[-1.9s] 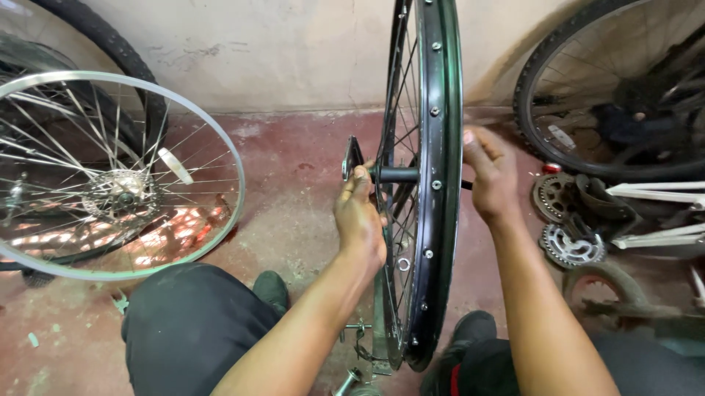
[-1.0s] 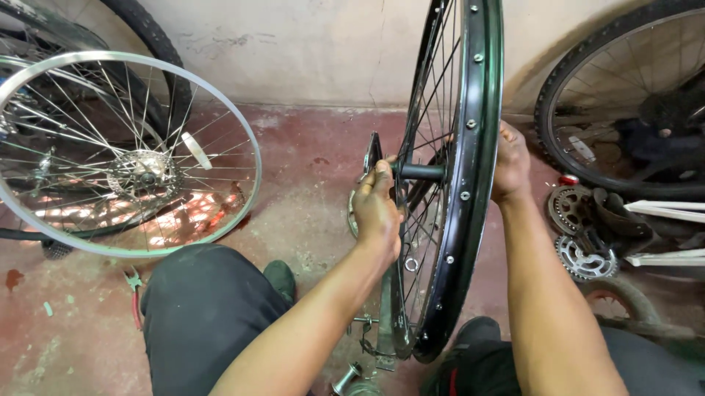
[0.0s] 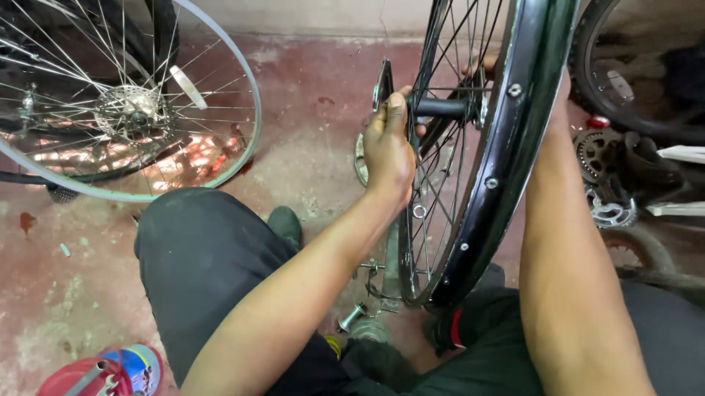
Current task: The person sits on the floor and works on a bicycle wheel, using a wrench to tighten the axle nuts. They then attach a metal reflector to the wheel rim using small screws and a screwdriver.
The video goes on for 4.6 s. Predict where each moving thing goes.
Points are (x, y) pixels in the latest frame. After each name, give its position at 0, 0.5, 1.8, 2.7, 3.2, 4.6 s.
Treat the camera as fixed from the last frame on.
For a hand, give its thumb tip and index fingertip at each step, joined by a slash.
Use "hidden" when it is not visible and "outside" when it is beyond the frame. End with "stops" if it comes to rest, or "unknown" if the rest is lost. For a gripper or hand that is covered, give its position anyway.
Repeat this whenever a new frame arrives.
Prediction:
left hand: (393, 97)/(406, 88) (410, 95)/(420, 83) (397, 263)/(391, 256) (384, 265)/(383, 253) stops
right hand: (497, 93)/(486, 90) (583, 26)/(527, 56) (450, 255)/(451, 249) (436, 252)/(439, 244) (433, 251)/(436, 244) (433, 248)/(434, 240)

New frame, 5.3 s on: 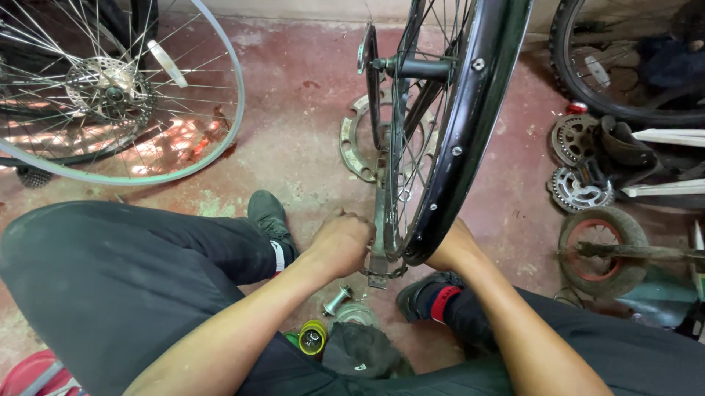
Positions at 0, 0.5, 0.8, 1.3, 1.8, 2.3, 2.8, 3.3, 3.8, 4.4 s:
metal T-handle screw: hidden hidden hidden hidden hidden (375, 219) hidden hidden hidden (356, 198)
left hand: (366, 255)/(366, 242) (366, 255)/(366, 241) (364, 253)/(364, 242) (364, 252)/(365, 242) (370, 246)/(365, 238) (375, 229)/(374, 222) (377, 231)/(371, 225) (370, 227)/(375, 214) (370, 194)/(376, 184) (344, 176)/(351, 180)
right hand: (416, 233)/(416, 226) (413, 231)/(414, 223) (414, 231)/(415, 223) (411, 228)/(411, 221) (414, 227)/(414, 220) (422, 229)/(424, 223) (417, 234)/(418, 222) (416, 232)/(417, 228) (434, 200)/(435, 197) (422, 204)/(425, 203)

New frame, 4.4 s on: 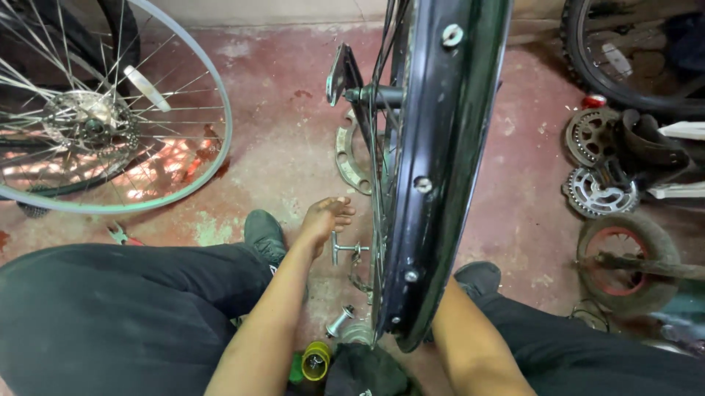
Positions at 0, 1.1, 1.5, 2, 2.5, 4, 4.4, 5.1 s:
black bicycle wheel: (430, 123) (381, 121) (420, 143) stops
round metal spoke wrench: hidden hidden (468, 201) (476, 276) (452, 268) (465, 291) (465, 277) hidden
metal T-handle screw: (342, 247) (342, 247) (342, 247) (354, 264) (366, 261) (370, 267) (371, 268) (341, 260)
left hand: (340, 200)/(348, 202) (369, 189)/(373, 185) (368, 215)/(377, 235) (346, 260)/(351, 242) (368, 267)/(363, 261) (366, 274)/(366, 260) (369, 277)/(367, 262) (341, 203)/(347, 184)
right hand: (425, 219)/(429, 217) (412, 242)/(417, 235) (471, 179)/(463, 186) (458, 284)/(456, 246) (441, 282)/(435, 262) (457, 236)/(438, 286) (458, 230)/(434, 248) (457, 235)/(448, 244)

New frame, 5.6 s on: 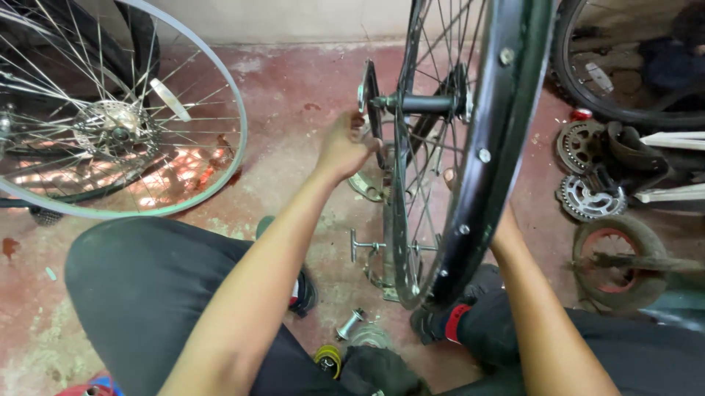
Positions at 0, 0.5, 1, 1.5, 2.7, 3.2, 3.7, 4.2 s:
black bicycle wheel: (460, 112) (460, 112) (460, 112) (460, 112) (414, 151) (427, 144) (421, 148) (425, 166)
round metal spoke wrench: hidden (430, 157) (422, 154) hidden hidden hidden hidden (472, 243)
left hand: (379, 146)/(362, 119) (388, 123)/(369, 94) (376, 116)/(374, 105) (364, 132)/(363, 118) (401, 222)/(381, 200) (396, 245)/(387, 211) (392, 241)/(381, 210) (388, 255)/(392, 242)
right hand: (450, 182)/(446, 184) (428, 118)/(432, 126) (412, 119)/(418, 124) (437, 166)/(439, 168) (422, 219)/(425, 218) (412, 222)/(416, 222) (413, 236)/(418, 238) (447, 237)/(437, 235)

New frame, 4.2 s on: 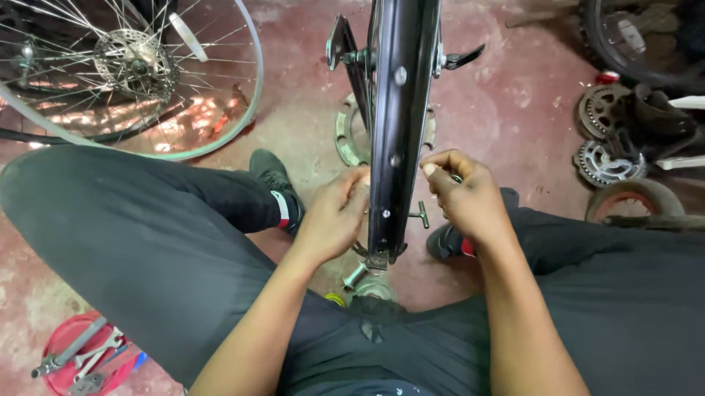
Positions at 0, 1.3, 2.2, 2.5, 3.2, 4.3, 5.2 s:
round metal spoke wrench: (455, 178) (457, 173) (441, 173) (436, 164) (432, 158) (430, 165) (428, 165)
left hand: (369, 183)/(377, 175) (367, 154)/(376, 152) (351, 135)/(359, 146) (355, 139)/(359, 146) (378, 156)/(370, 144) (365, 163)/(374, 157) (371, 148)/(379, 163)
right hand: (431, 172)/(422, 170) (436, 185)/(438, 164) (433, 191)/(423, 167) (426, 176)/(424, 156) (426, 161)/(429, 153) (424, 164)/(426, 158) (420, 175)/(428, 157)

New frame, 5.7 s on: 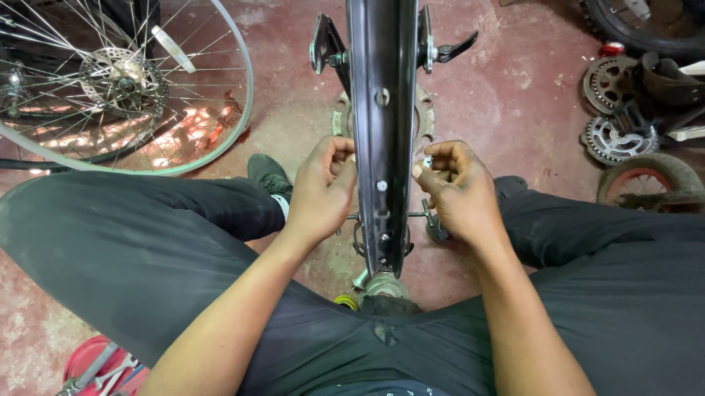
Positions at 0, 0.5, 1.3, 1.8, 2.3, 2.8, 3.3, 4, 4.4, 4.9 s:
black bicycle wheel: (382, 79) (394, 83) (384, 79) (384, 81) (380, 79) (378, 78) (377, 79) (378, 78) (377, 78) (368, 72)
round metal spoke wrench: (425, 162) (423, 167) (413, 182) (412, 181) (410, 177) (410, 179) (409, 180) (410, 179) (408, 181) (398, 184)
left hand: (350, 165)/(363, 153) (362, 182)/(370, 157) (378, 179)/(383, 186) (385, 188)/(383, 189) (388, 191)/(382, 188) (389, 194)/(384, 189) (387, 192)/(380, 188) (390, 190)/(379, 188) (387, 199)/(380, 196) (378, 204)/(376, 204)
right hand: (419, 172)/(428, 155) (411, 171)/(413, 161) (416, 174)/(404, 160) (411, 178)/(398, 163) (413, 181)/(405, 165) (420, 175)/(404, 162) (421, 183)/(404, 163) (413, 183)/(401, 164) (406, 182)/(408, 172) (397, 198)/(400, 177)

